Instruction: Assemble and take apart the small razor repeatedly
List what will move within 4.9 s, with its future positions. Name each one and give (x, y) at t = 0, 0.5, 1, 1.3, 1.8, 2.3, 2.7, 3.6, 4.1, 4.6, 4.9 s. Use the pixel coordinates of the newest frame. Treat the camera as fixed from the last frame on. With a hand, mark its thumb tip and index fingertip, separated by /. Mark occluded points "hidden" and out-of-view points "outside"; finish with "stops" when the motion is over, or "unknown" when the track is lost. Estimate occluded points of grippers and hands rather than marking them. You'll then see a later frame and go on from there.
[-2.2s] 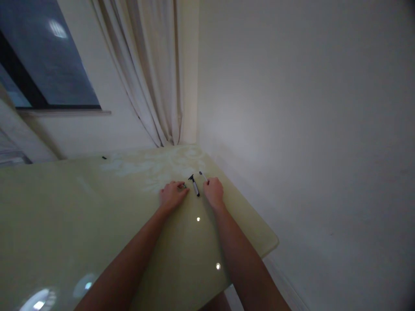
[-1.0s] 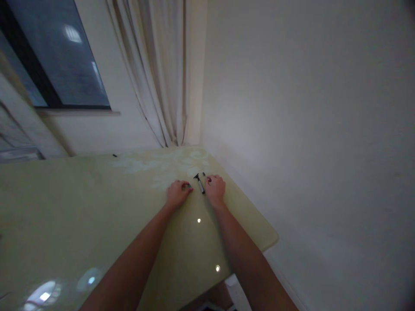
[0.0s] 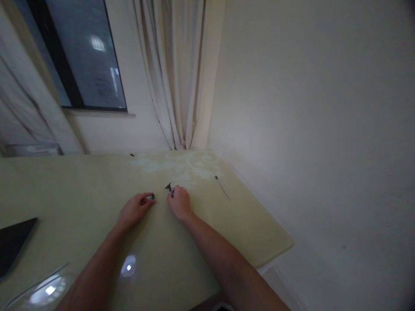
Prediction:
black and silver razor handle: (171, 193) (169, 197) (169, 197) (168, 195) (156, 194) (156, 196) (156, 196) (156, 196) (156, 196) (154, 196) (169, 187)
small razor blade cartridge: (168, 186) (165, 186) (165, 186) (165, 186) (154, 184) (153, 185) (153, 185) (153, 185) (153, 185) (153, 185) (170, 175)
pale toothbrush with dark bristles: (223, 187) (219, 183) (183, 189) (179, 188) (179, 188) (178, 190) (168, 188) (169, 195) (169, 195) (171, 191) (171, 191)
left hand: (154, 199)/(153, 195) (156, 198)/(154, 194) (153, 198)/(151, 195) (154, 198)/(152, 195) (149, 198)/(148, 195) (147, 197)/(145, 194) (147, 197)/(145, 195) (147, 196)/(144, 199) (159, 204)/(150, 211) (155, 202)/(150, 209) (167, 202)/(164, 206)
right hand: (171, 194)/(172, 193) (217, 185)/(216, 180) (184, 192)/(181, 189) (166, 196)/(171, 194) (155, 196)/(161, 194) (181, 191)/(181, 188) (172, 194)/(171, 189) (165, 206)/(171, 206) (163, 206)/(168, 209) (181, 195)/(185, 205) (182, 189)/(174, 200)

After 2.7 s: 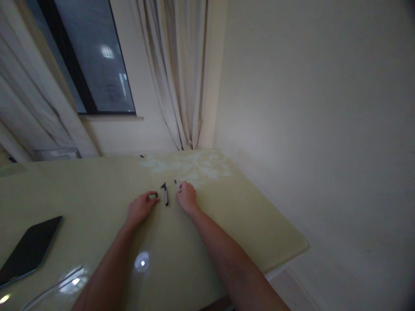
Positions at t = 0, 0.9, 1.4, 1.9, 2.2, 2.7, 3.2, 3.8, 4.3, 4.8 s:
black and silver razor handle: (167, 196) (167, 196) (167, 196) (164, 195) (178, 187) (193, 201) (192, 205) (220, 181) (227, 182) (219, 185)
small razor blade cartridge: (163, 185) (163, 185) (163, 185) (163, 185) (179, 175) (183, 193) (182, 200) (202, 196) (214, 187) (214, 187)
left hand: (157, 197)/(155, 194) (157, 195)/(154, 198) (169, 203)/(160, 210) (165, 202)/(160, 208) (177, 201)/(174, 205) (180, 199)/(178, 188) (183, 205)/(182, 196) (202, 200)/(200, 193) (201, 195)/(198, 185) (152, 199)/(148, 196)
right hand: (181, 193)/(180, 189) (175, 205)/(180, 205) (173, 205)/(178, 209) (190, 194)/(194, 204) (191, 189)/(184, 200) (190, 193)/(188, 210) (188, 199)/(190, 214) (222, 170)/(214, 183) (231, 172)/(224, 182) (221, 173)/(214, 187)

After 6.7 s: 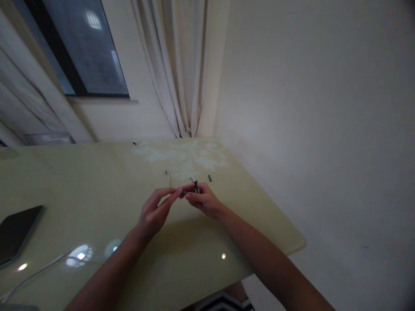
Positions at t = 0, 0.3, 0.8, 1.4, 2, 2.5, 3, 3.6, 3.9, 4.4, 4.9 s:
small razor blade cartridge: (183, 194) (182, 188) (180, 189) (177, 194) (176, 188) (178, 190) (180, 192) (180, 188) stops
left hand: (171, 200)/(181, 191) (181, 195)/(180, 180) (181, 191)/(179, 182) (185, 195)/(184, 188) (179, 191)/(177, 182) (181, 192)/(177, 177) (183, 195)/(181, 182) (183, 191)/(180, 183) (182, 192)/(179, 181) (184, 195)/(179, 181) (185, 197)/(181, 180)
right hand: (185, 196)/(179, 191) (183, 196)/(181, 184) (183, 191)/(182, 188) (181, 191)/(183, 191) (183, 187)/(184, 192) (183, 187)/(185, 192) (183, 189)/(186, 194) (183, 193)/(187, 194) (182, 190)/(186, 193) (185, 186)/(188, 192) (183, 189)/(184, 193)

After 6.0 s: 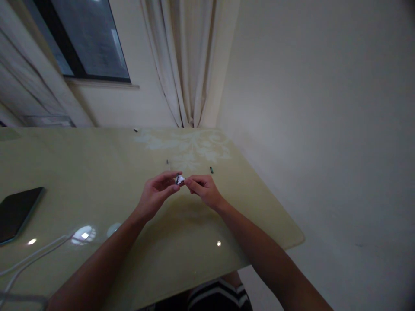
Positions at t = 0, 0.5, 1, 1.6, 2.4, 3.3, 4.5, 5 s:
black and silver razor handle: (185, 181) (185, 182) (184, 183) (186, 183) (188, 182) hidden (221, 174) (221, 174)
small razor blade cartridge: (177, 180) (177, 180) (176, 182) (176, 182) (176, 180) hidden (219, 163) (219, 163)
small razor blade cartridge: (211, 170) (211, 170) (211, 170) (211, 170) (211, 170) hidden (179, 186) (181, 187)
pale toothbrush with dark bristles: (169, 167) (169, 167) (169, 167) (169, 167) hidden (176, 167) (191, 173) (186, 178)
left hand: (181, 186)/(180, 174) (181, 187)/(180, 174) (181, 189)/(181, 176) (181, 190)/(180, 177) (177, 184)/(177, 175) (174, 176)/(172, 175) (180, 193)/(174, 183) (183, 193)/(179, 182)
right hand: (185, 180)/(187, 193) (185, 181)/(185, 192) (184, 183)/(183, 193) (182, 185)/(179, 189) (181, 183)/(183, 182) (206, 162)/(206, 170) (183, 178)/(187, 185) (181, 187)/(182, 191)

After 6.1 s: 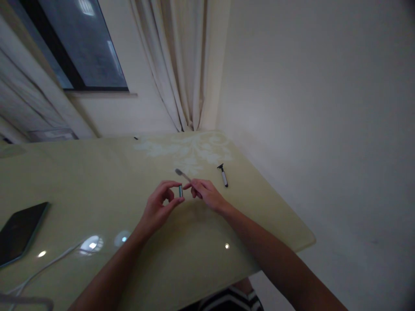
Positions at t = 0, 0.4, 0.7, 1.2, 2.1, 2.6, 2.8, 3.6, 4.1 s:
small razor blade cartridge: (181, 192) (171, 186) (172, 187) (171, 187) (170, 184) (171, 185) (171, 184) (172, 184) (174, 189)
pale toothbrush with dark bristles: (190, 181) (188, 184) (188, 186) (187, 185) (187, 190) (188, 189) (188, 190) (189, 190) (190, 187)
left hand: (182, 197)/(180, 186) (175, 190)/(171, 180) (175, 190)/(171, 180) (174, 190)/(169, 179) (173, 189)/(170, 179) (174, 189)/(170, 180) (174, 189)/(170, 180) (175, 188)/(171, 180) (177, 191)/(173, 181)

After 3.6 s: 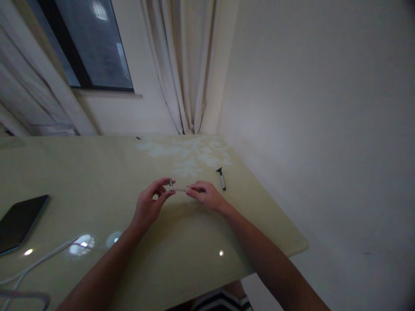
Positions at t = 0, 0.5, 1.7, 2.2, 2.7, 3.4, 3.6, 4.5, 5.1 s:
pale toothbrush with dark bristles: (187, 191) (188, 188) (190, 184) (189, 187) (188, 189) (189, 184) (187, 187) (190, 182) (190, 183)

